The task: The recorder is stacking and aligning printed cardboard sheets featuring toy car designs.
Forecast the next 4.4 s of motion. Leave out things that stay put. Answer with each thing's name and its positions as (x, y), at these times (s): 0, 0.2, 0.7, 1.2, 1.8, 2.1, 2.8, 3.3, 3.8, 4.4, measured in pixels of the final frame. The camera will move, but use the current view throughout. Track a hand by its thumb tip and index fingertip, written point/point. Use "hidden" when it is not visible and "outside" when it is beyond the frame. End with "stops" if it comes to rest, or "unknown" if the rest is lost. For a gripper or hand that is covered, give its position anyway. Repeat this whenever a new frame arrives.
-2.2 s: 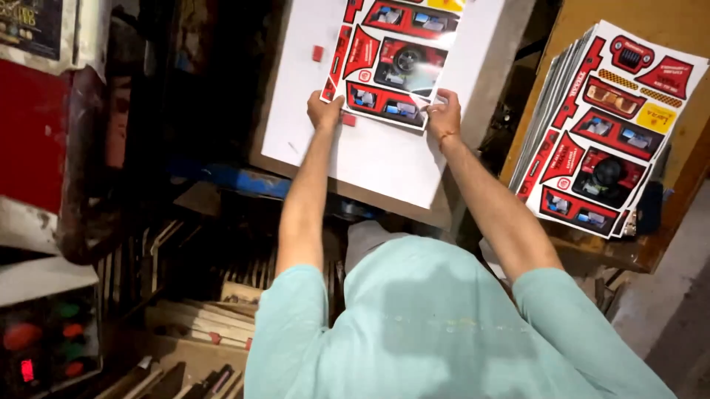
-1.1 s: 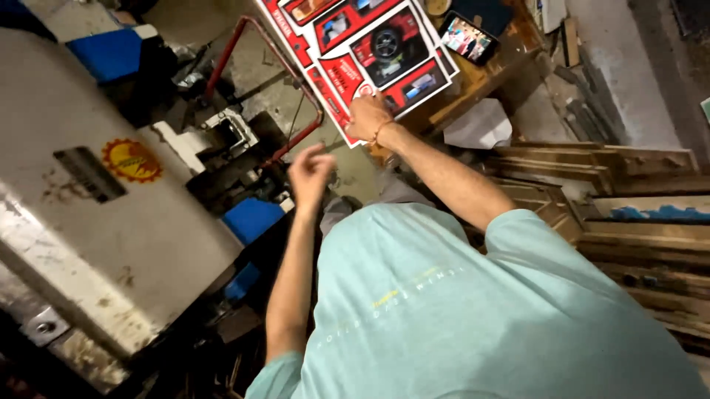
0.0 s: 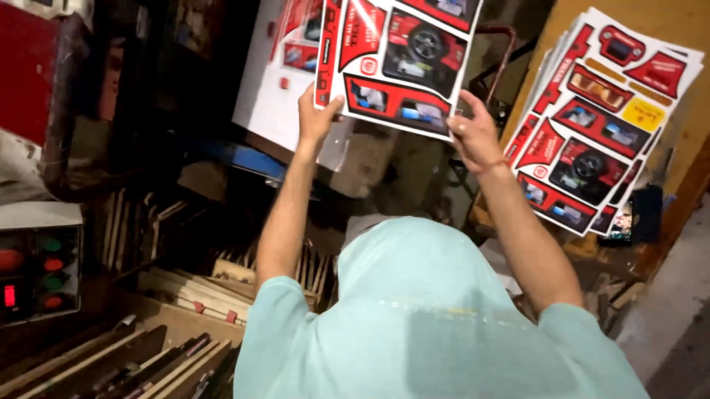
red toy car printed sheet: (404, 39) (372, 12) (360, 3) hidden hidden hidden hidden hidden hidden hidden
red toy car printed sheet: (599, 127) (599, 127) (599, 127) (581, 143) (567, 134) (576, 130) (372, 22) (353, 17) hidden hidden
red toy car printed sheet: hidden hidden hidden hidden hidden (596, 132) (596, 132) (596, 132) (587, 144) (642, 130)
left hand: (342, 94)/(337, 80) (326, 75)/(319, 72) (307, 80)/(302, 79) (417, 128)/(415, 117) (552, 162)/(547, 142) (568, 165)/(573, 146) (313, 73)/(305, 73) (296, 91)/(286, 84) (416, 143)/(412, 133) (517, 160)/(510, 153)
right hand: (449, 121)/(454, 95) (409, 91)/(418, 72) (435, 95)/(435, 79) (494, 176)/(515, 179) (569, 195)/(582, 189) (586, 200)/(587, 179) (402, 83)/(410, 66) (475, 105)/(482, 101) (483, 174)/(499, 174) (530, 166)/(533, 159)

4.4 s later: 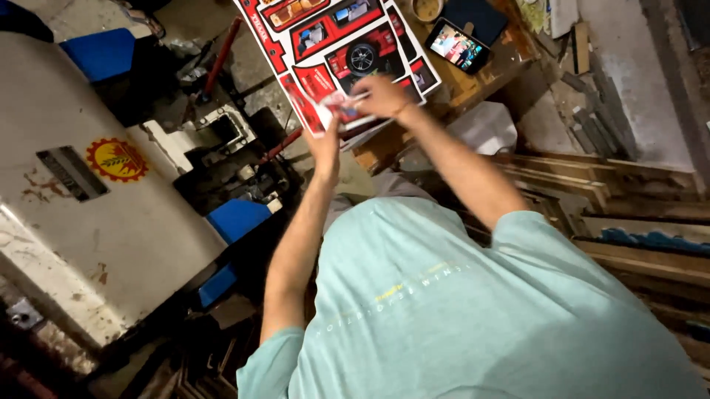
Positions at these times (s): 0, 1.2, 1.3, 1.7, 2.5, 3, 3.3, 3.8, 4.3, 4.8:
red toy car printed sheet: (333, 42) outside outside outside outside outside hidden hidden hidden hidden
red toy car printed sheet: hidden (187, 135) (187, 135) (343, 62) (323, 47) (148, 159) (115, 168) (98, 166) hidden hidden
red toy car printed sheet: hidden hidden hidden hidden hidden (290, 69) (290, 69) (290, 69) (362, 54) (360, 50)
left hand: (336, 113)/(330, 111) (175, 198)/(172, 204) (173, 203)/(171, 205) (140, 259)/(134, 256) (323, 81)/(311, 72) (180, 195)/(173, 189) (157, 215)/(149, 217) (164, 220)/(163, 225) (208, 228)/(202, 223) (345, 130)/(338, 126)
right hand: (350, 107)/(352, 95) (212, 143)/(202, 133) (206, 142)/(199, 136) (343, 136)/(369, 112) (378, 85)/(386, 67) (290, 144)/(276, 120) (216, 163)/(207, 142) (201, 150)/(191, 142) (333, 140)/(345, 123) (372, 121)/(381, 108)

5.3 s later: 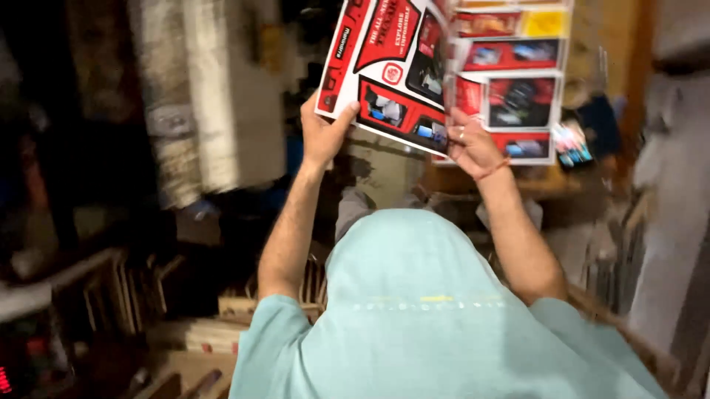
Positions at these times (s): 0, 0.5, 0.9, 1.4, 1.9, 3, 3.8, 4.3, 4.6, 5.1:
red toy car printed sheet: (394, 50) (248, 24) (249, 26) hidden hidden hidden hidden hidden hidden hidden
red toy car printed sheet: (508, 61) (508, 61) (508, 61) (519, 69) (505, 49) (256, 25) hidden hidden hidden (132, 60)
red toy car printed sheet: hidden hidden hidden hidden hidden (485, 37) (525, 58) (505, 59) (481, 48) (290, 35)
left hand: (356, 102)/(350, 88) (231, 92)/(226, 97) (234, 105)/(229, 106) (261, 118)/(257, 113) (459, 136)/(453, 127) (233, 96)/(228, 99) (197, 117)/(194, 107) (465, 158)/(462, 145) (455, 109)/(444, 98) (245, 108)/(238, 97)
right hand: (448, 129)/(439, 106) (320, 71)/(323, 53) (320, 81)/(320, 71) (447, 138)/(462, 136) (457, 122)/(462, 120) (326, 79)/(323, 61) (443, 135)/(466, 132) (449, 132)/(458, 129) (512, 119)/(526, 104) (369, 99)/(371, 70)

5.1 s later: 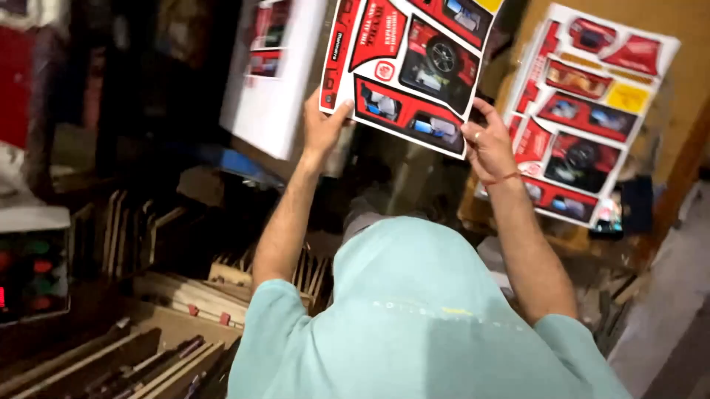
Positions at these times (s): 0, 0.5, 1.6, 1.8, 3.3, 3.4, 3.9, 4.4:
red toy car printed sheet: (413, 47) (351, 18) hidden hidden hidden hidden hidden hidden
red toy car printed sheet: (586, 117) (586, 117) (561, 136) (562, 130) outside outside hidden hidden
red toy car printed sheet: hidden hidden hidden hidden (551, 107) (551, 107) (558, 137) (529, 119)
left hand: (349, 100)/(345, 87) (303, 76)/(296, 77) (477, 210)/(482, 195) (506, 186)/(503, 177) (263, 94)/(250, 89) (255, 99)/(244, 94) (431, 173)/(431, 161) (494, 171)/(490, 159)
right hand: (464, 128)/(472, 101) (394, 87)/(397, 64) (489, 180)/(496, 182) (526, 192)/(540, 186) (396, 83)/(398, 71) (441, 105)/(447, 100) (476, 184)/(482, 187) (542, 194)/(559, 187)

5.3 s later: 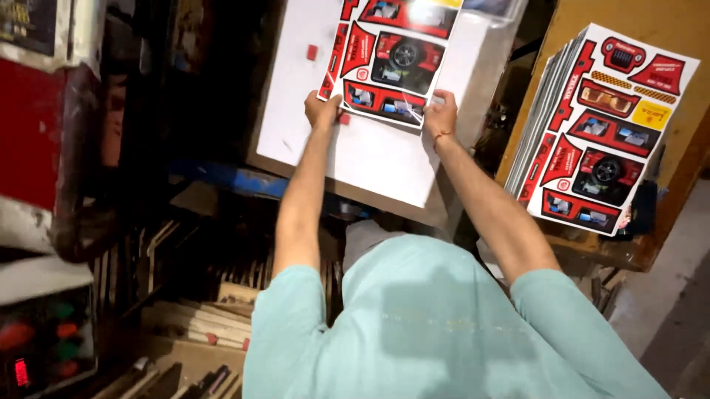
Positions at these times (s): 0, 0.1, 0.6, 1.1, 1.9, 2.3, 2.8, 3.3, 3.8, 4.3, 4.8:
red toy car printed sheet: (393, 39) (393, 40) (317, 27) (317, 27) (317, 27) (317, 27) hidden hidden hidden hidden hidden
red toy car printed sheet: (608, 133) (608, 133) (608, 133) (606, 148) (534, 99) (392, 41) (389, 44) hidden hidden hidden hidden
red toy car printed sheet: hidden hidden hidden hidden (609, 134) (609, 134) (609, 134) (606, 169) (606, 156) (592, 133) (380, 36)
left hand: (340, 96)/(332, 95) (341, 93)/(333, 94) (314, 118)/(301, 110) (508, 190)/(507, 177) (503, 143)/(505, 127) (335, 106)/(329, 102) (326, 102)/(318, 99) (355, 140)/(348, 131) (520, 225)/(520, 212) (552, 175)/(553, 158) (325, 103)/(319, 97)
right hand: (430, 106)/(436, 90) (430, 110)/(434, 89) (537, 154)/(543, 153) (530, 191)/(533, 195) (557, 182)/(550, 157) (435, 117)/(442, 101) (429, 109)/(428, 92) (512, 197)/(537, 198) (520, 202)/(528, 198) (562, 199)/(553, 177) (422, 117)/(431, 99)

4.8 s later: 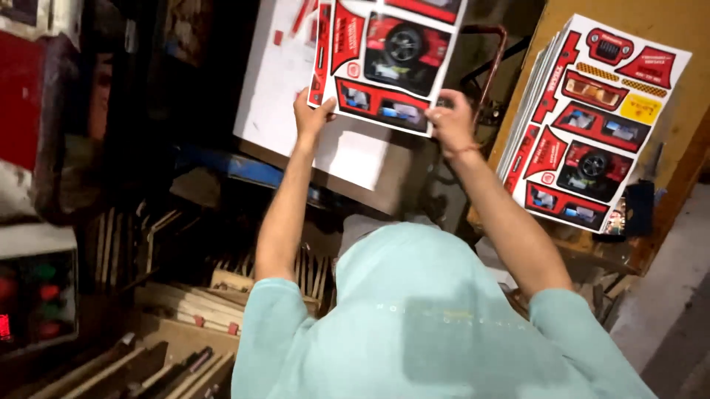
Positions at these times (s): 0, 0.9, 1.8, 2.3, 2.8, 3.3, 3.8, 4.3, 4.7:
red toy car printed sheet: (386, 33) (282, 20) (282, 20) (282, 20) hidden hidden hidden hidden hidden
red toy car printed sheet: (597, 126) (619, 144) (625, 151) (430, 68) (359, 32) (313, 10) hidden hidden hidden
red toy car printed sheet: hidden hidden hidden (594, 124) (594, 124) (594, 124) (585, 135) (549, 111) (429, 64)
left hand: (334, 99)/(327, 94) (316, 124)/(304, 114) (559, 185)/(555, 175) (360, 122)/(357, 109) (319, 89)/(310, 91) (289, 112)/(278, 105) (494, 192)/(498, 179) (539, 162)/(531, 147) (388, 117)/(386, 101)
right hand: (428, 111)/(436, 93) (522, 168)/(537, 170) (587, 215)/(593, 206) (473, 145)/(478, 119) (409, 100)/(411, 81) (505, 135)/(512, 133) (519, 182)/(524, 184) (572, 190)/(581, 180) (488, 149)/(486, 123)

